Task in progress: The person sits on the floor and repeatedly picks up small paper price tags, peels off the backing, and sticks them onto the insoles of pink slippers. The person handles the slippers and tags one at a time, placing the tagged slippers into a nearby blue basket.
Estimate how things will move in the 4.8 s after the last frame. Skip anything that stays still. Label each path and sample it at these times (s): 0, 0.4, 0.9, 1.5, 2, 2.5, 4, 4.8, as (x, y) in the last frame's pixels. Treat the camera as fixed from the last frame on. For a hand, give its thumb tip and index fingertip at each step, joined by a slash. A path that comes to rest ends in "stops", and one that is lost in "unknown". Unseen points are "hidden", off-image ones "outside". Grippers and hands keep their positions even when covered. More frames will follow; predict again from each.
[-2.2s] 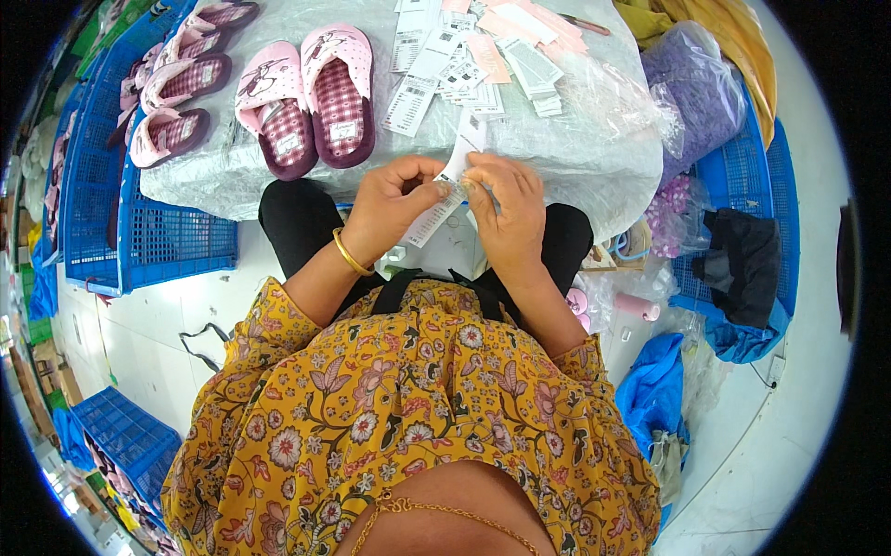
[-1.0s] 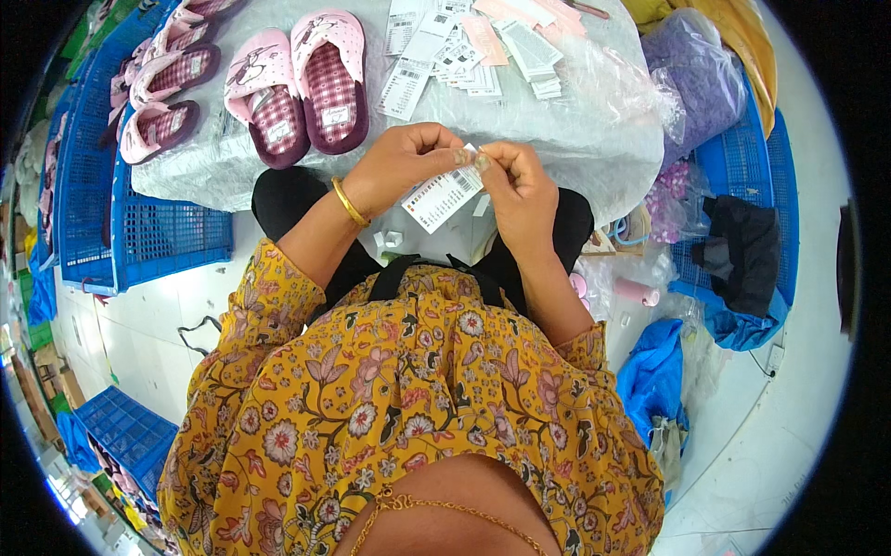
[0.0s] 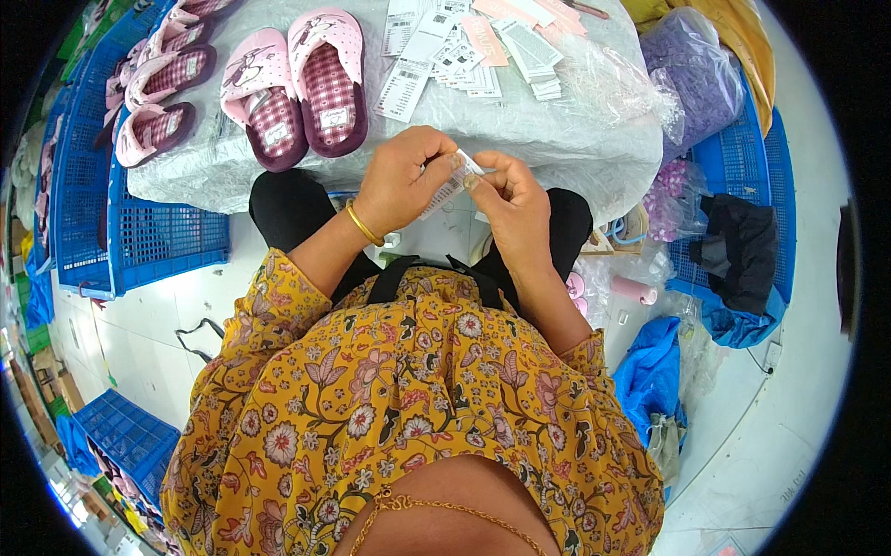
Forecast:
bunch of paper tags: (451, 182) (460, 200) (454, 209) (467, 212) (485, 208) (494, 216) (507, 183) (483, 188)
left hand: (453, 163)/(448, 158) (462, 184)/(461, 178) (460, 195)/(457, 197) (475, 184)/(465, 185) (486, 52)/(489, 33) (492, 31)/(473, 31) (501, 122)/(507, 120) (493, 146)/(487, 142)
right hand: (469, 182)/(477, 164) (473, 186)/(474, 174) (465, 205)/(472, 196) (479, 200)/(487, 182) (495, 187)/(496, 180) (502, 194)/(504, 188) (514, 137)/(526, 118) (499, 161)/(502, 145)

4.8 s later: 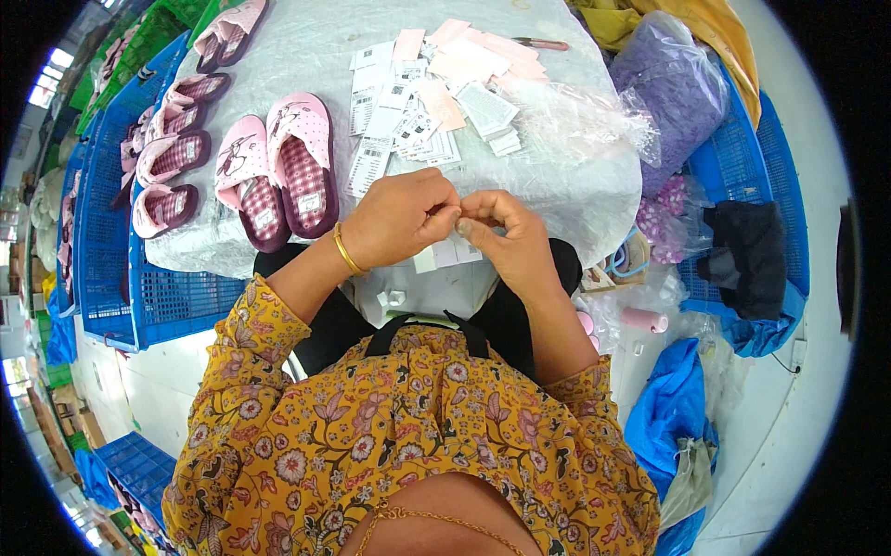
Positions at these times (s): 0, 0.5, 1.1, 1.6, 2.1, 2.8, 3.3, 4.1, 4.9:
bunch of paper tags: (448, 253) (464, 251) (457, 252) (456, 266) (441, 243) (437, 245) (432, 252) (367, 261) (334, 254)
small white QR code tag: hidden hidden hidden hidden (421, 145) (424, 167) (418, 213) hidden hidden
left hand: (450, 214)/(445, 210) (449, 169)/(452, 155) (420, 134)/(416, 115) (409, 101)/(389, 98) (412, 130)/(412, 121) (416, 161)/(420, 146) (417, 203)/(420, 204) (310, 189)/(312, 176) (288, 172)/(296, 165)
right hand: (461, 226)/(463, 209) (471, 215)/(471, 208) (468, 223)/(468, 219) (462, 230)/(464, 225) (442, 170)/(451, 149) (439, 176)/(439, 160) (429, 217)/(432, 207) (374, 246)/(375, 240) (315, 190)/(321, 171)

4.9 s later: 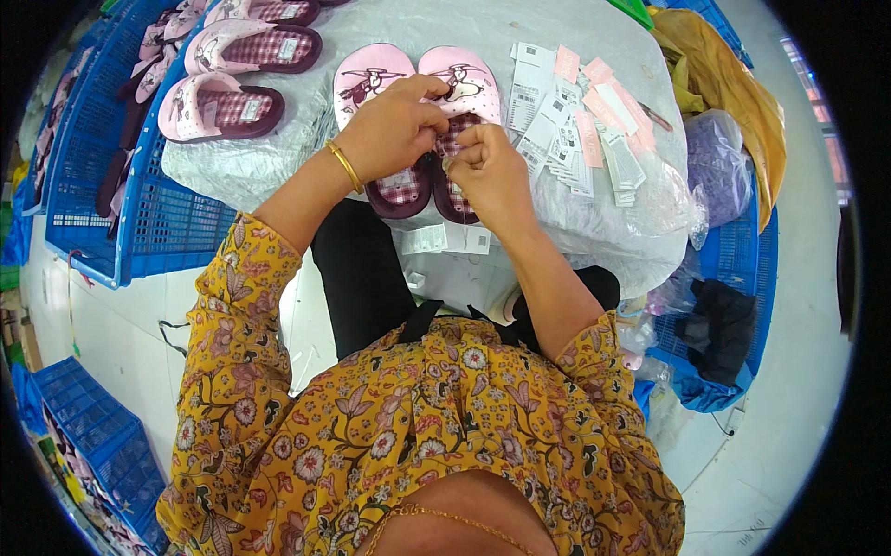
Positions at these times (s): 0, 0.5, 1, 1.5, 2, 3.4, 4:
bunch of paper tags: (448, 239) (444, 237) (450, 239) (445, 235) (444, 263) (450, 231) (450, 230)
left hand: (430, 131)/(440, 128) (427, 133)/(444, 128) (432, 129)/(445, 124) (440, 110)/(451, 98) (388, 129)/(396, 127) (399, 137)/(413, 125) (401, 124)/(410, 122)
right hand: (452, 164)/(463, 146) (452, 162)/(462, 142) (448, 149)/(461, 133) (453, 127)/(455, 120) (429, 146)/(435, 129) (434, 143)/(437, 118) (428, 136)/(432, 115)

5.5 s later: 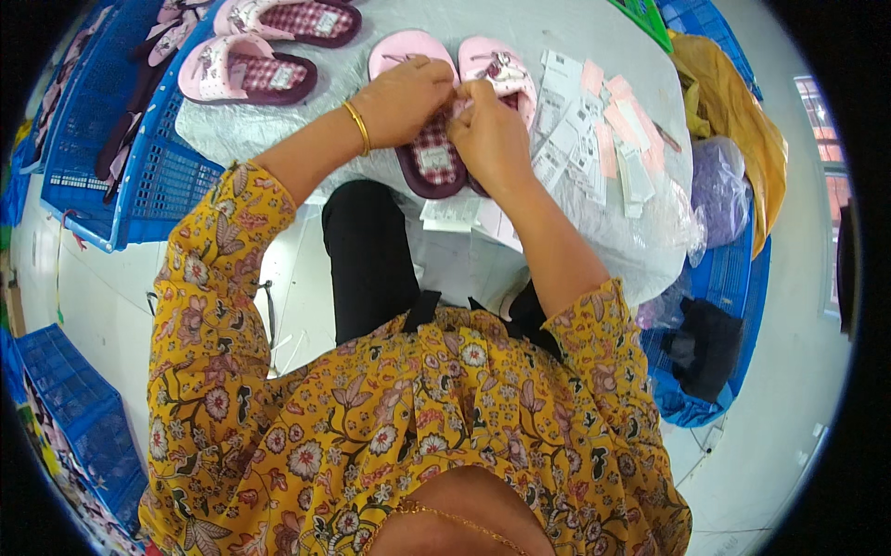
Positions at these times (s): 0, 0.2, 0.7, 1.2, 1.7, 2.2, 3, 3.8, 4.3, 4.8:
bunch of paper tags: (471, 218) (472, 220) (486, 247) (495, 160) (486, 162) (489, 166) (497, 170) (497, 177) (497, 180) (497, 184)
left hand: (430, 107)/(445, 96) (430, 104)/(443, 90) (432, 74)/(430, 68) (443, 66)/(442, 66) (456, 76)/(462, 79) (468, 121)/(475, 119) (478, 146)/(484, 143) (480, 151)/(488, 144) stops
right hand: (460, 120)/(464, 97) (466, 141)/(480, 113) (505, 228)/(514, 199) (520, 172)/(537, 137) (508, 172)/(508, 157) (498, 171)/(501, 159) (501, 154)/(511, 150) (493, 159)/(504, 153) (490, 164)/(500, 159) (488, 168)/(496, 160)

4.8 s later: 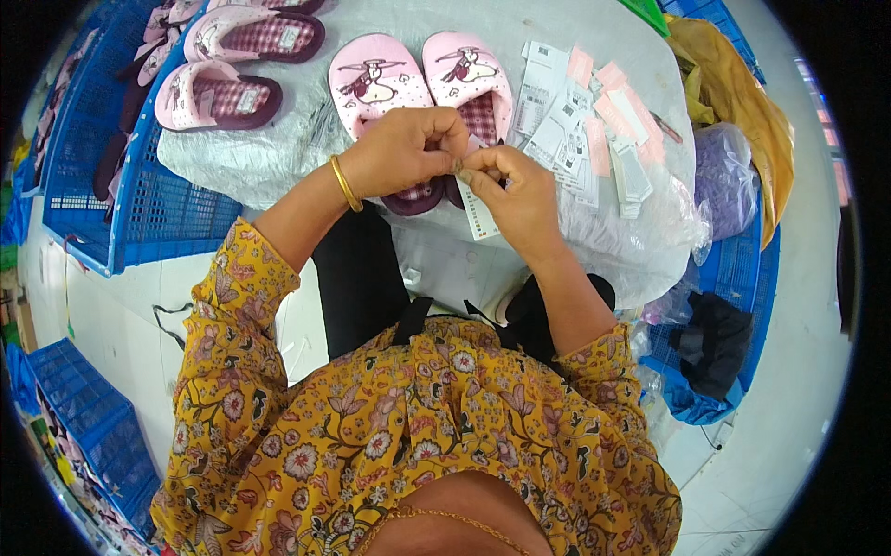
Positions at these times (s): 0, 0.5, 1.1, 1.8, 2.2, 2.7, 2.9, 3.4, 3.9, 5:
pink slipper with plaid insole: (386, 117) (382, 119) (425, 109) hidden hidden hidden hidden hidden hidden hidden
pink slipper with plaid insole: (469, 108) (467, 102) (471, 76) hidden hidden hidden hidden hidden hidden hidden
pink slipper with plaid insole: (217, 97) (217, 97) (217, 97) (221, 102) (232, 107) (362, 138) (376, 128) (363, 119) stops
pink slipper with plaid insole: (255, 36) (255, 36) (255, 36) (255, 36) (269, 48) (435, 108) (448, 114) (436, 103) stops
bunch of paper tags: (475, 195) (439, 161) (474, 147) hidden hidden hidden hidden hidden hidden hidden
left hand: (454, 165)/(458, 156) (342, 93)/(336, 91) (317, 108)/(321, 105) (228, 79)/(242, 47) (208, 59)/(221, 46) (406, 96)/(428, 88) (425, 129)/(471, 110) (489, 206)/(516, 178) (467, 229)/(490, 199) (601, 195)/(596, 169)
right hand: (466, 177)/(474, 168) (432, 139)/(450, 96) (484, 83)/(489, 74) (482, 54)/(482, 47) (566, 153)/(565, 143) (618, 204)/(628, 190) (620, 182)/(639, 163) (621, 132)/(634, 117) (626, 116)/(640, 105) (617, 199)/(623, 206)

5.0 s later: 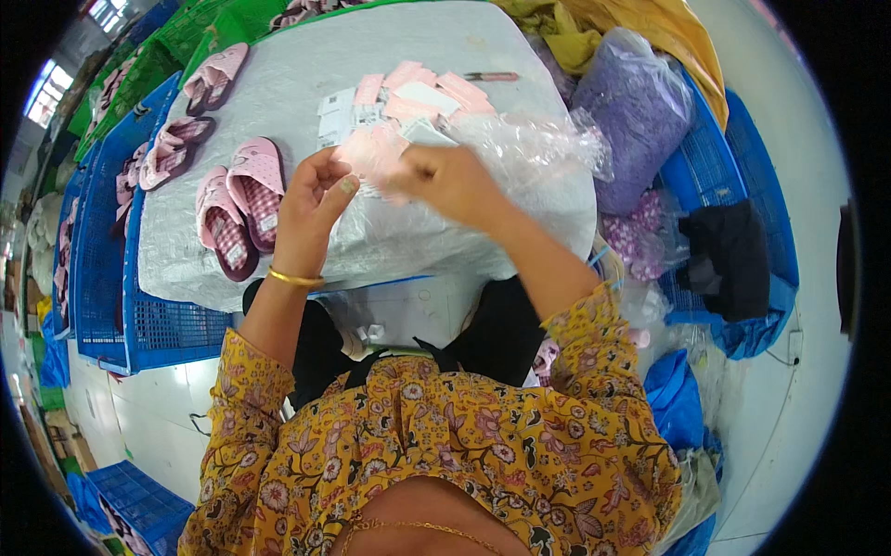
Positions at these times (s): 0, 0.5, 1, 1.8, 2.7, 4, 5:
pink Peanuts tag: (373, 156) (422, 145) (515, 156) (534, 173) (538, 165) (492, 219) (479, 237)
left hand: (351, 186)/(349, 168) (406, 130)/(408, 128) (507, 142)/(504, 140) (527, 157)/(529, 156) (530, 151)/(533, 150) (468, 227)/(479, 203) (448, 247)/(460, 233)
right hand: (392, 176)/(419, 177) (485, 225)/(484, 209) (474, 223)/(476, 216) (444, 249)/(449, 239) (437, 261)/(441, 260) (494, 240)/(523, 217) (511, 243)/(509, 238)

